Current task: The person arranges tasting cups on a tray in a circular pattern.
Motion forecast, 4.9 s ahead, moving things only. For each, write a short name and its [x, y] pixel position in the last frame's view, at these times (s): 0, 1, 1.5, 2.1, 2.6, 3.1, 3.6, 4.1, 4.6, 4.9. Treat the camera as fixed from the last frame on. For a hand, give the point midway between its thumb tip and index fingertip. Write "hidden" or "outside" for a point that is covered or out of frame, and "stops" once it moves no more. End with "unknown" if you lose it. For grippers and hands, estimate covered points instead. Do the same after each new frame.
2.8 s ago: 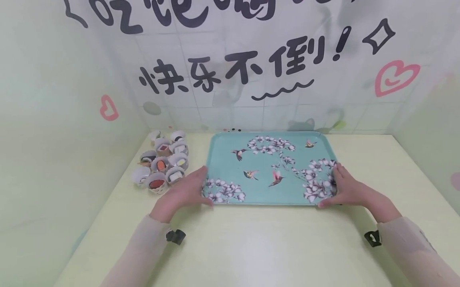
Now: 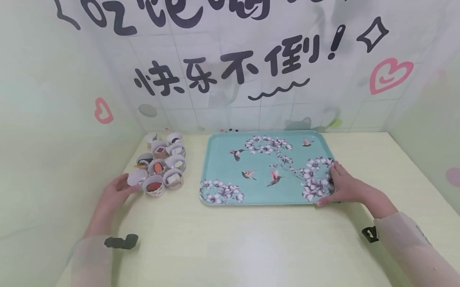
small white tasting cup: [137, 179] [135, 179] [133, 178] [131, 175] [132, 170] [138, 166] [147, 162] [158, 159] [173, 157] [178, 157]
left hand: [127, 178] [128, 177] [125, 177] [123, 173] [125, 168] [131, 164] [140, 160] [150, 157] [165, 155] [171, 155]

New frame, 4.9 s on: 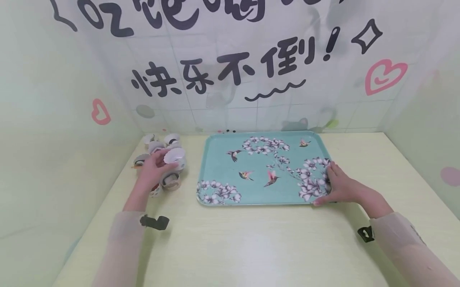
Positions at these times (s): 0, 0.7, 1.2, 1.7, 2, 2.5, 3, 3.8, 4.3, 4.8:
small white tasting cup: [175, 158] [186, 158] [198, 156] [211, 151] [217, 148] [229, 141] [241, 138] [255, 137] [258, 136] [260, 136]
left hand: [168, 155] [178, 155] [191, 153] [204, 149] [210, 145] [221, 139] [233, 136] [248, 135] [251, 134] [252, 135]

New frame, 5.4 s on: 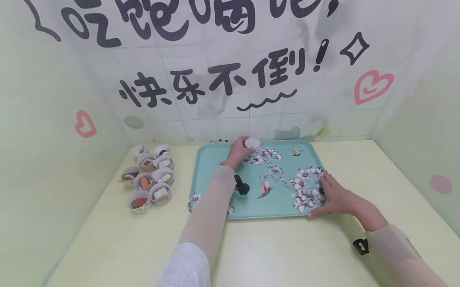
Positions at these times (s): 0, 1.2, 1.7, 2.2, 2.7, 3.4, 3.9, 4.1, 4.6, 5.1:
left hand: [245, 143] [241, 139] [241, 140] [241, 141] [240, 140] [228, 143] [212, 153] [207, 159] [188, 170] [166, 175]

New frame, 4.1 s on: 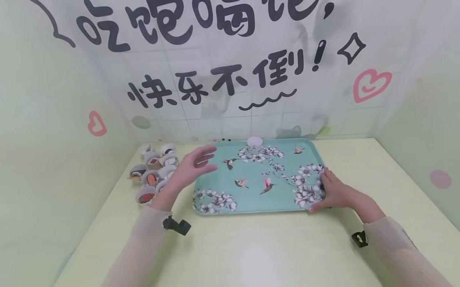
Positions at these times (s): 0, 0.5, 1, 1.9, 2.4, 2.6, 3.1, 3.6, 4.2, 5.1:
left hand: [210, 156] [192, 166] [171, 171] [143, 176] [137, 181] [137, 182] [135, 186] [138, 191] [141, 193] [141, 195]

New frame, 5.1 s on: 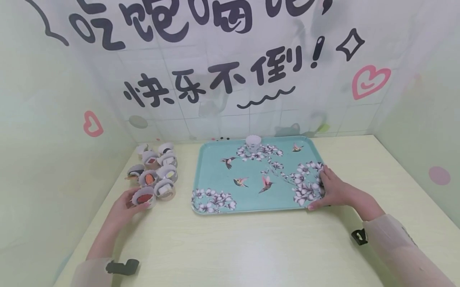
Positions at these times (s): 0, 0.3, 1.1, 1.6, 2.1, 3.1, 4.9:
tasting cup with red food: [144, 199] [144, 200] [143, 199] [142, 197] [142, 194] [150, 189] [182, 179]
left hand: [139, 195] [139, 196] [137, 195] [136, 193] [136, 191] [145, 186] [177, 176]

